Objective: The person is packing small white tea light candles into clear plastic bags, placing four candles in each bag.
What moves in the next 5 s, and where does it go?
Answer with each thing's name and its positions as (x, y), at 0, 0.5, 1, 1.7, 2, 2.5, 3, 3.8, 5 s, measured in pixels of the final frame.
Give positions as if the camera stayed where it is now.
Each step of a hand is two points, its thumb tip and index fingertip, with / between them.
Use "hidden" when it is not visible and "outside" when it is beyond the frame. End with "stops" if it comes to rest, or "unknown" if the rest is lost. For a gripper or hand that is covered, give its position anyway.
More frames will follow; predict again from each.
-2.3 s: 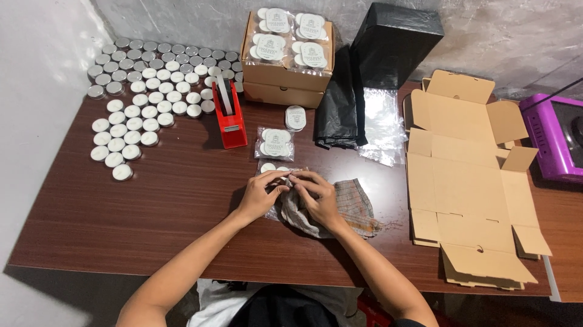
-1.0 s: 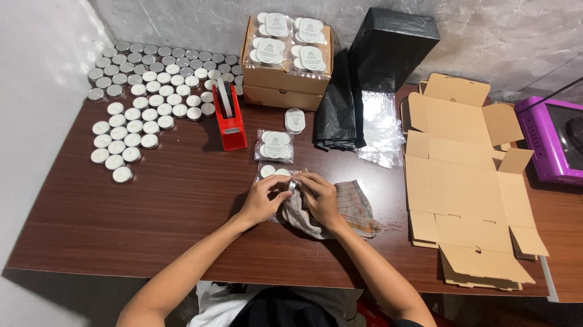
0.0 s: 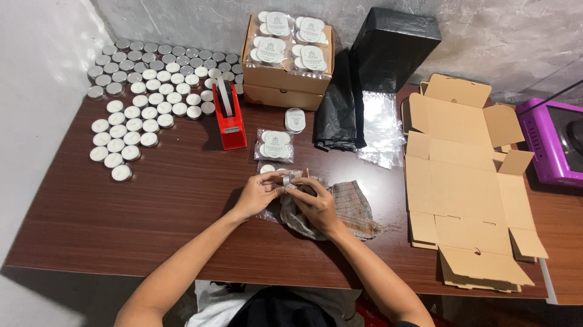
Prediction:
left hand: (288, 188)/(288, 170) (287, 182)/(288, 168) (290, 187)/(292, 172) (290, 190)/(294, 174) (289, 190)/(290, 178) (290, 189)/(290, 174) (289, 188)/(290, 174) (289, 189)/(289, 176) (291, 191)/(296, 178)
right hand: (294, 190)/(288, 189) (293, 190)/(291, 190) (298, 183)/(295, 176) (293, 187)/(291, 179) (290, 192)/(289, 189) (294, 187)/(294, 185) (293, 187)/(289, 180) (298, 184)/(289, 177) (297, 187)/(297, 182)

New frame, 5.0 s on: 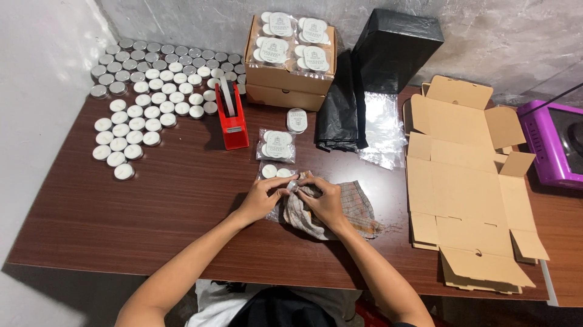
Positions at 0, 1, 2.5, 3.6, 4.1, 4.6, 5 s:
left hand: (293, 190)/(298, 177) (292, 190)/(293, 176) (294, 188)/(294, 172) stops
right hand: (298, 187)/(299, 181) (298, 185)/(295, 179) (296, 191)/(294, 177) (294, 193)/(292, 191) (299, 185)/(300, 178) (296, 191)/(294, 185) (296, 193)/(292, 192)

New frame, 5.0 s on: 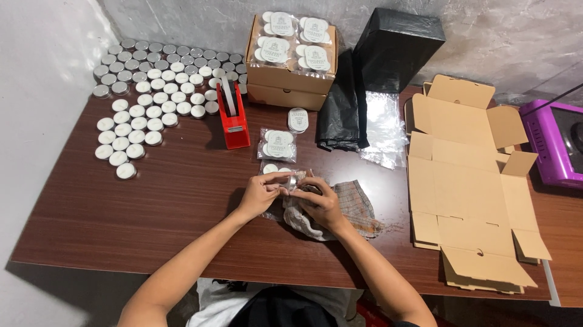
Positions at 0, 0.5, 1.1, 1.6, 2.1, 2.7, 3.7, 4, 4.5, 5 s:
white tea light candle in metal cup: (291, 183) (290, 182) (296, 188) (294, 187) (295, 187) (288, 183) (274, 176) stops
grey checked cloth: (332, 210) (332, 209) (333, 210) (334, 209) (334, 209) (332, 210) (360, 201) (361, 200) (351, 196) (352, 199)
left hand: (291, 189)/(293, 170) (290, 184)/(292, 169) (295, 194)/(298, 176) (294, 190)/(301, 179) (299, 194)/(300, 179) (290, 181)/(294, 168) (284, 182)/(282, 166) (287, 189)/(281, 168) stops
right hand: (297, 192)/(293, 192) (298, 190)/(295, 187) (304, 182)/(297, 179) (301, 187)/(302, 174) (304, 186)/(304, 183) (291, 200)/(293, 183) (331, 185)/(330, 187) (317, 189)/(335, 170) (337, 203)/(328, 174) (354, 199)/(339, 186)

